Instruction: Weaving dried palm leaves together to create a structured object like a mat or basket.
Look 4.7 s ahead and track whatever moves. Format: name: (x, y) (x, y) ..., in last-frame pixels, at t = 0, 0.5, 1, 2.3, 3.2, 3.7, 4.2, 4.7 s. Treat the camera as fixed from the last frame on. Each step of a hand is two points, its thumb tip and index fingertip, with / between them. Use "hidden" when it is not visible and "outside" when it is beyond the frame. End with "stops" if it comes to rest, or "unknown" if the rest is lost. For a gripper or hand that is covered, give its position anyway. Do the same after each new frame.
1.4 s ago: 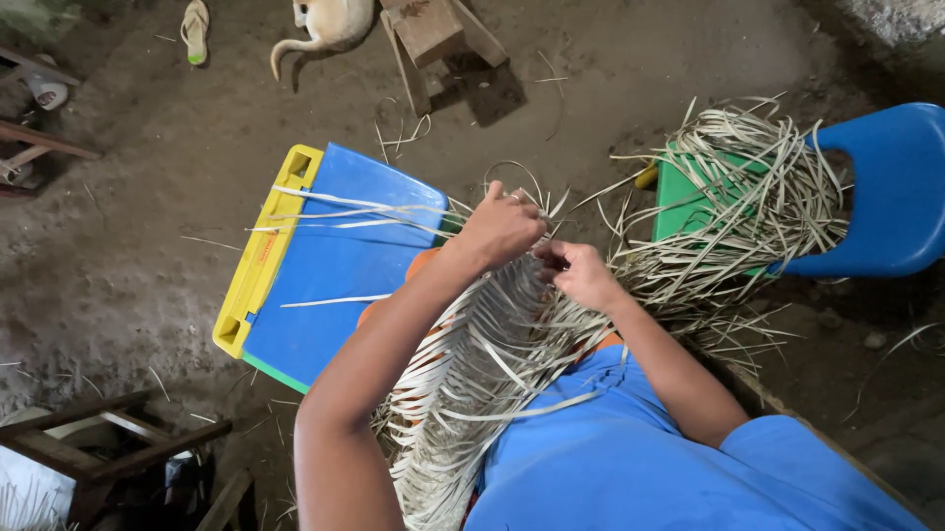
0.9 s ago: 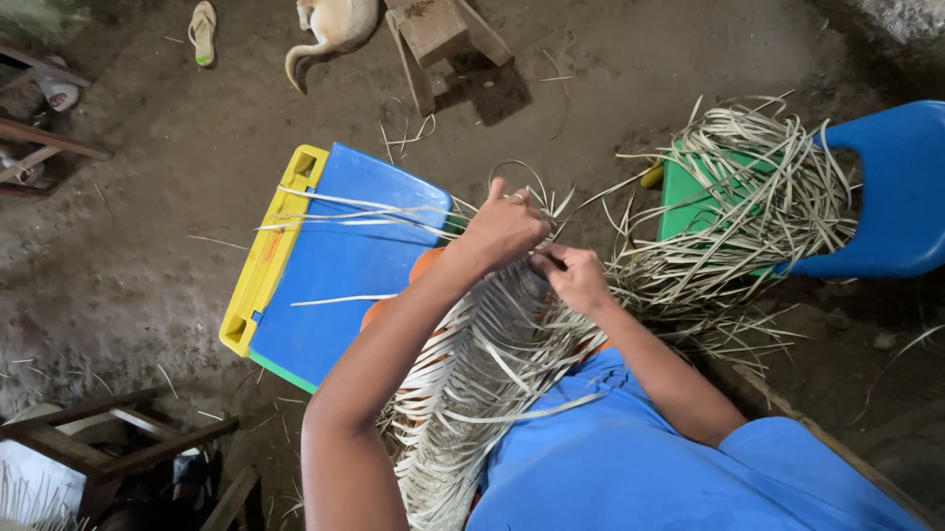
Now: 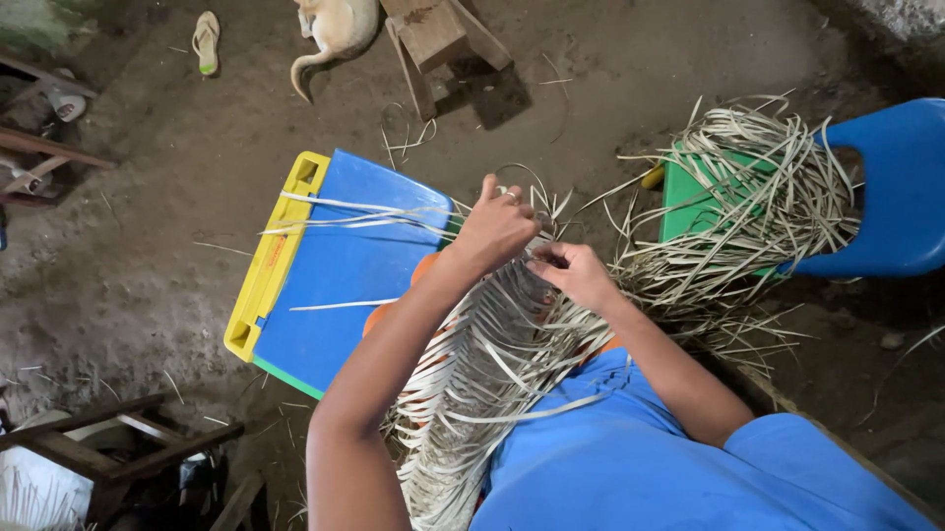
left hand: (528, 226)/(526, 231) (544, 226)/(528, 241) (526, 241)/(514, 257) (531, 258)/(529, 261) (434, 286)/(434, 275) (325, 309)/(309, 285) (526, 261)/(503, 266) (526, 261)/(495, 262)

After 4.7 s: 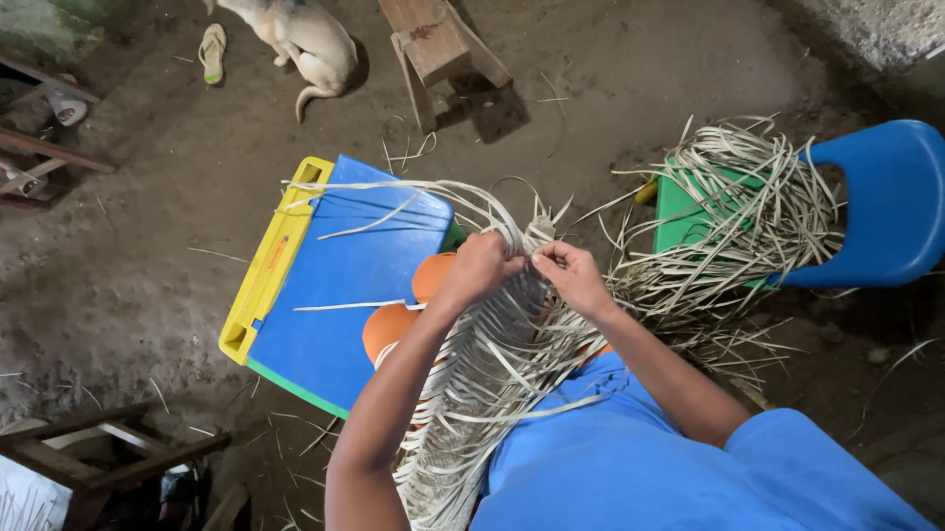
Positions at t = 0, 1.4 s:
right hand: (529, 260)/(527, 260) (509, 116)/(503, 114)

